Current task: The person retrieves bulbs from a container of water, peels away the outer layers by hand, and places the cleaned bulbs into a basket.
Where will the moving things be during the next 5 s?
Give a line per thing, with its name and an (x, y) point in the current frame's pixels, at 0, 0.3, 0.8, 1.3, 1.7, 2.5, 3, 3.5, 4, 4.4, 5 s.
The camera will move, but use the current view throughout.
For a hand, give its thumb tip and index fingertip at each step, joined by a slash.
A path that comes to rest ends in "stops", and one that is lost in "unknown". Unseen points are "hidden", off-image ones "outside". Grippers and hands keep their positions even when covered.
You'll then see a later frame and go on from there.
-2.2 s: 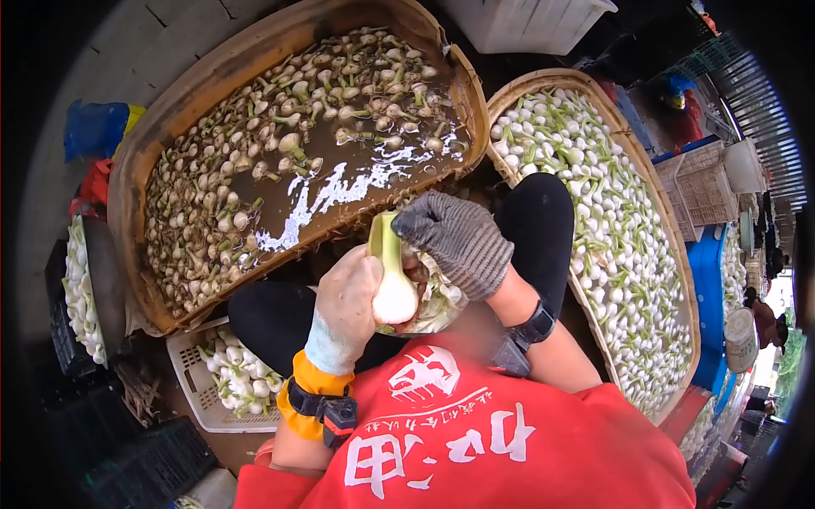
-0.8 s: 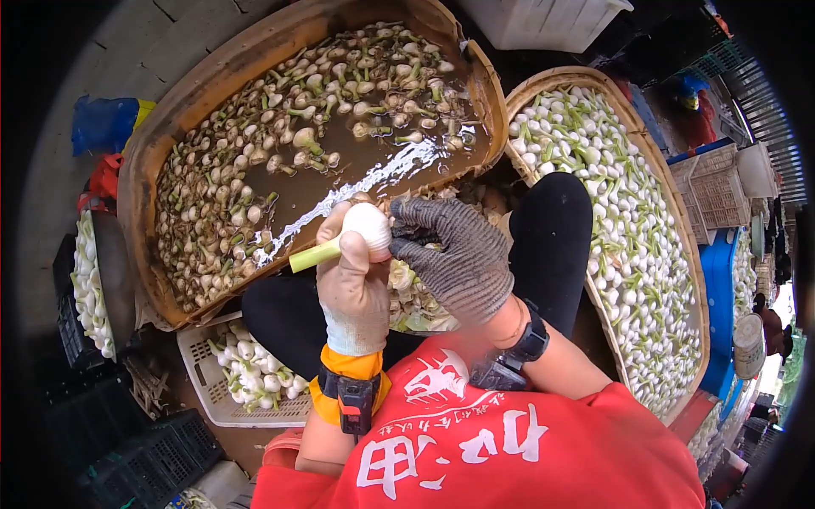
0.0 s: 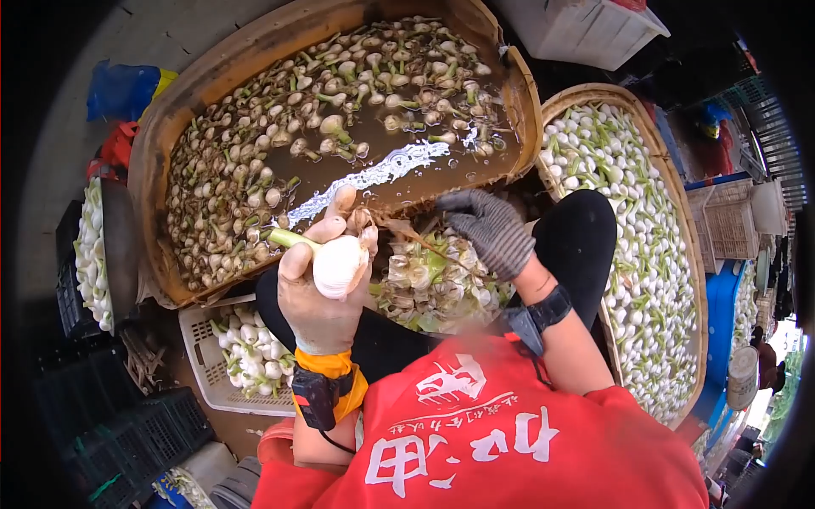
garlic bulb with green stem: (337, 265) (348, 239) (215, 338) hidden hidden hidden hidden hidden hidden hidden hidden
garlic bulb with green stem: (332, 126) (332, 126) (332, 126) (332, 126) (364, 145) (434, 225) (435, 281) (466, 281) (480, 282) (543, 208) (212, 290)
left hand: (303, 241)/(337, 216) (376, 232)/(357, 201) (149, 336)/(169, 310) (314, 127)/(335, 107) (370, 146)/(370, 146) (404, 208)/(419, 204) (395, 221)/(467, 254) (441, 275)/(452, 266) (429, 277)/(451, 264) (374, 258)/(376, 241) (202, 261)/(210, 265)
right hand: (452, 225)/(443, 205) (391, 258)/(395, 245) (442, 257)/(442, 254) (446, 254)/(460, 255) (442, 238)/(448, 240) (457, 218)/(453, 189) (481, 250)/(470, 234) (444, 247)/(471, 241) (494, 271)/(484, 246) (579, 204)/(572, 193) (434, 262)/(441, 246)

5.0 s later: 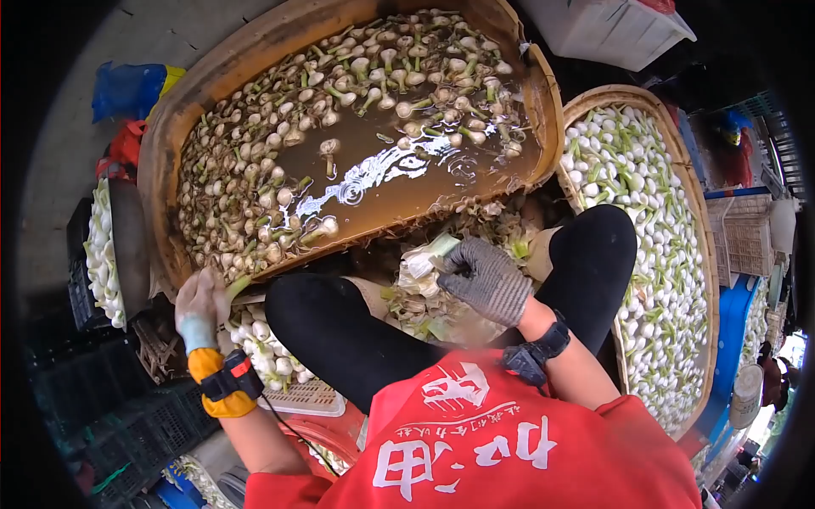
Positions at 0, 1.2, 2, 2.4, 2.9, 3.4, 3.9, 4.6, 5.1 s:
garlic bulb with green stem: (327, 227) (430, 236) (437, 316) (451, 333) (452, 350) (446, 338) (611, 182) hidden hidden
garlic bulb with green stem: (330, 149) (330, 149) (330, 149) (330, 149) (330, 149) (330, 149) (330, 149) (348, 156) (418, 211)
left hand: (210, 271)/(219, 274) (408, 204)/(442, 213) (417, 316)/(471, 283) (458, 331)/(480, 330) (460, 338)/(478, 315) (437, 308)/(445, 302) (419, 314)/(428, 303) (335, 135)/(354, 147) (383, 170)/(431, 191)
right hand: (444, 281)/(452, 265) (464, 237)/(466, 218) (543, 170)/(560, 155) (491, 295)/(480, 276) (449, 348)/(465, 308) (448, 327)/(450, 293) (635, 178)/(640, 164) (484, 274)/(477, 263) (452, 206)/(452, 182)

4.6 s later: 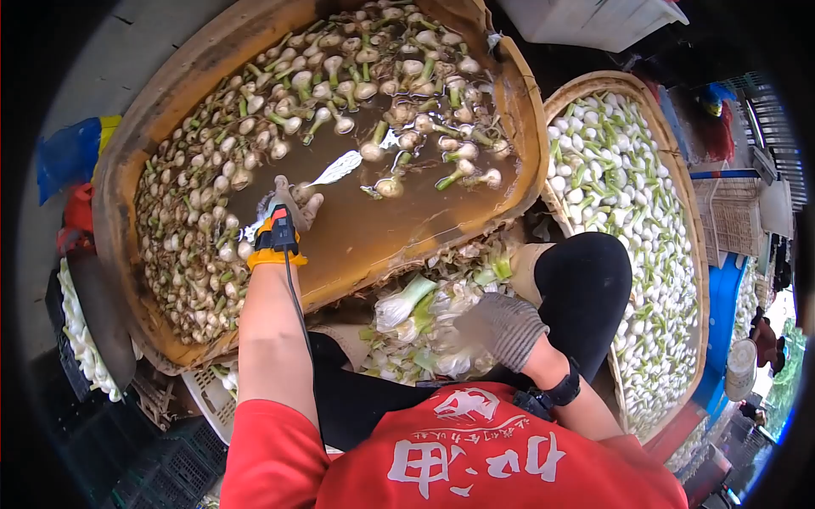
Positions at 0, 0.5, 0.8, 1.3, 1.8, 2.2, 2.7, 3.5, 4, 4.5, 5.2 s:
garlic bulb with green stem: (302, 195) (384, 314) (418, 369) (405, 407) (421, 442) (437, 430) (493, 403) hidden hidden hidden hidden
garlic bulb with green stem: (372, 149) (372, 149) (372, 149) (372, 149) (372, 149) (372, 149) (372, 149) (372, 149) (407, 178) (402, 337) (406, 450)
left hand: (282, 175)/(307, 183) (334, 288)/(397, 286) (387, 356)/(404, 353) (374, 414)/(425, 381) (402, 454)/(439, 428) (437, 427)/(454, 409) (368, 366)/(380, 352) (279, 293)/(286, 268) (393, 155)/(415, 152) (359, 320)/(399, 315) (375, 478)/(424, 417)
right hand: (467, 335)/(458, 323) (423, 310)/(421, 279) (437, 369)/(429, 346) (420, 406)/(411, 387) (469, 379)/(452, 359) (424, 436)/(440, 390) (519, 414)/(532, 403) (436, 331)/(433, 322) (468, 316)/(456, 302) (433, 354)/(423, 334) (508, 252)/(513, 235)

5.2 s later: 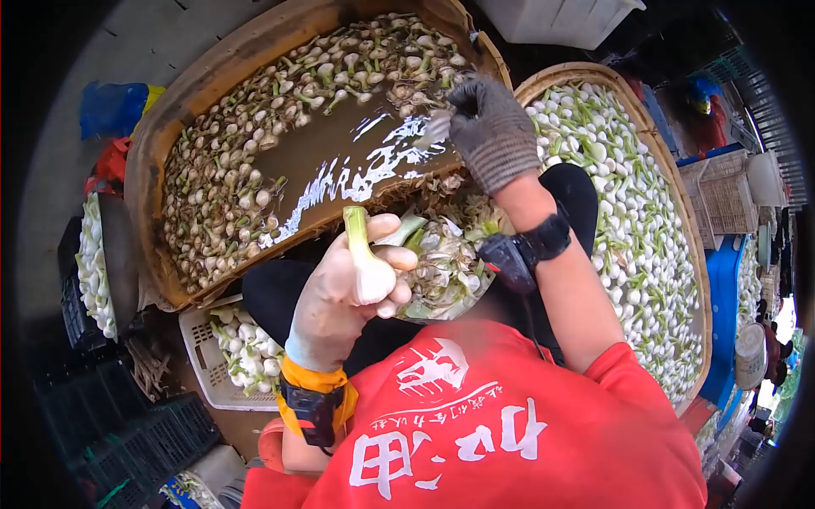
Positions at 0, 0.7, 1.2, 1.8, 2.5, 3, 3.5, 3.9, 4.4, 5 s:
garlic bulb with green stem: (372, 275) (411, 292) (424, 305) (244, 251) hidden hidden hidden hidden hidden hidden
garlic bulb with green stem: hidden hidden hidden (473, 137) (460, 119) (404, 141) (381, 230) (352, 262) (359, 284) (359, 314)
left hand: (333, 244)/(389, 222) (400, 274)/(410, 255) (363, 271)/(371, 268) (239, 241)/(244, 237) (465, 114)/(469, 132) (369, 139)/(404, 140) (376, 199)/(369, 184) (338, 247)/(357, 224) (344, 248)/(339, 226) (337, 282)/(362, 256)
right hand: (454, 112)/(456, 102) (377, 260)/(413, 243) (418, 277)/(409, 245) (407, 246)/(411, 235) (442, 208)/(439, 205) (430, 163)/(433, 142) (393, 238)/(378, 220) (394, 205)/(391, 175) (373, 279)/(351, 250) (412, 233)/(413, 220)

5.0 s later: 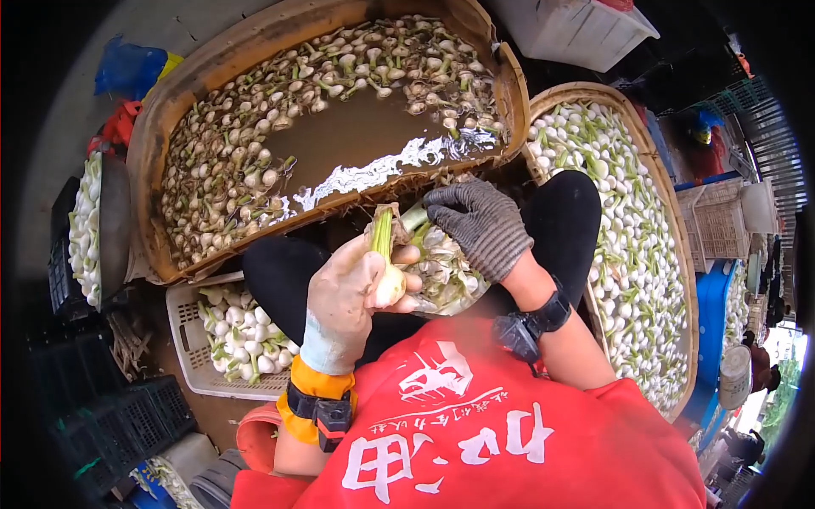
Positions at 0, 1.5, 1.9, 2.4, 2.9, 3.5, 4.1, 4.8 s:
garlic bulb with green stem: (386, 280) (208, 242) hidden hidden hidden hidden hidden hidden
small garlic bulb with green stem: hidden (453, 120) (453, 120) (444, 119) (418, 172) (419, 227) (431, 254) (474, 214)
left hand: (364, 246)/(386, 228) (196, 248)/(197, 242) (401, 133)/(410, 119) (446, 113)/(448, 114) (392, 174)/(417, 169) (417, 217)/(433, 213) (421, 245)/(432, 231) (410, 249)/(388, 208)
right hand: (435, 213)/(436, 202) (430, 238)/(437, 220) (429, 225)/(435, 225) (463, 209)/(449, 207) (437, 196)/(429, 180) (490, 146)/(488, 154) (406, 231)/(439, 227) (490, 208)/(490, 202)

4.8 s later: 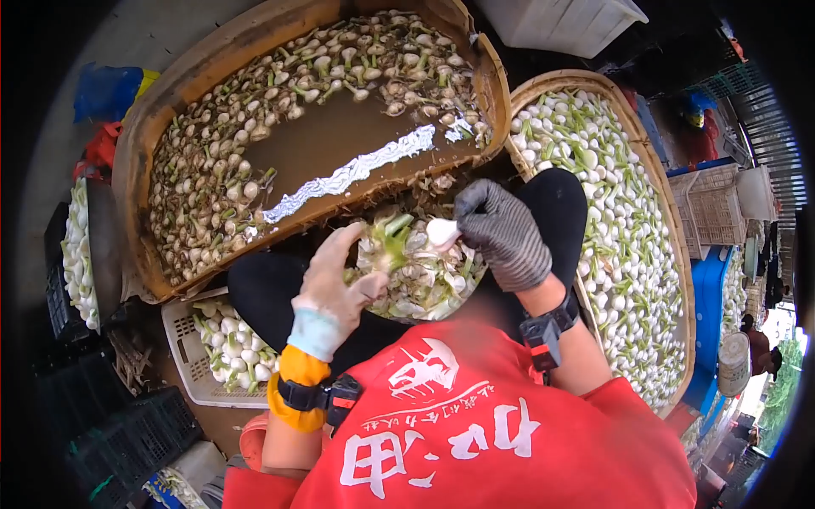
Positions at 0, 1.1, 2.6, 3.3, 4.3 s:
garlic bulb with long green stem: hidden (231, 225) (367, 215) (376, 270) (416, 203)
left hand: (382, 269)/(358, 228) (225, 211)/(231, 209) (336, 191)/(378, 193) (382, 251)/(398, 256) (357, 260)/(365, 257)
right hand: (460, 225)/(460, 217) (386, 226)/(396, 224) (382, 224)/(385, 197) (415, 220)/(407, 213) (455, 194)/(456, 183)

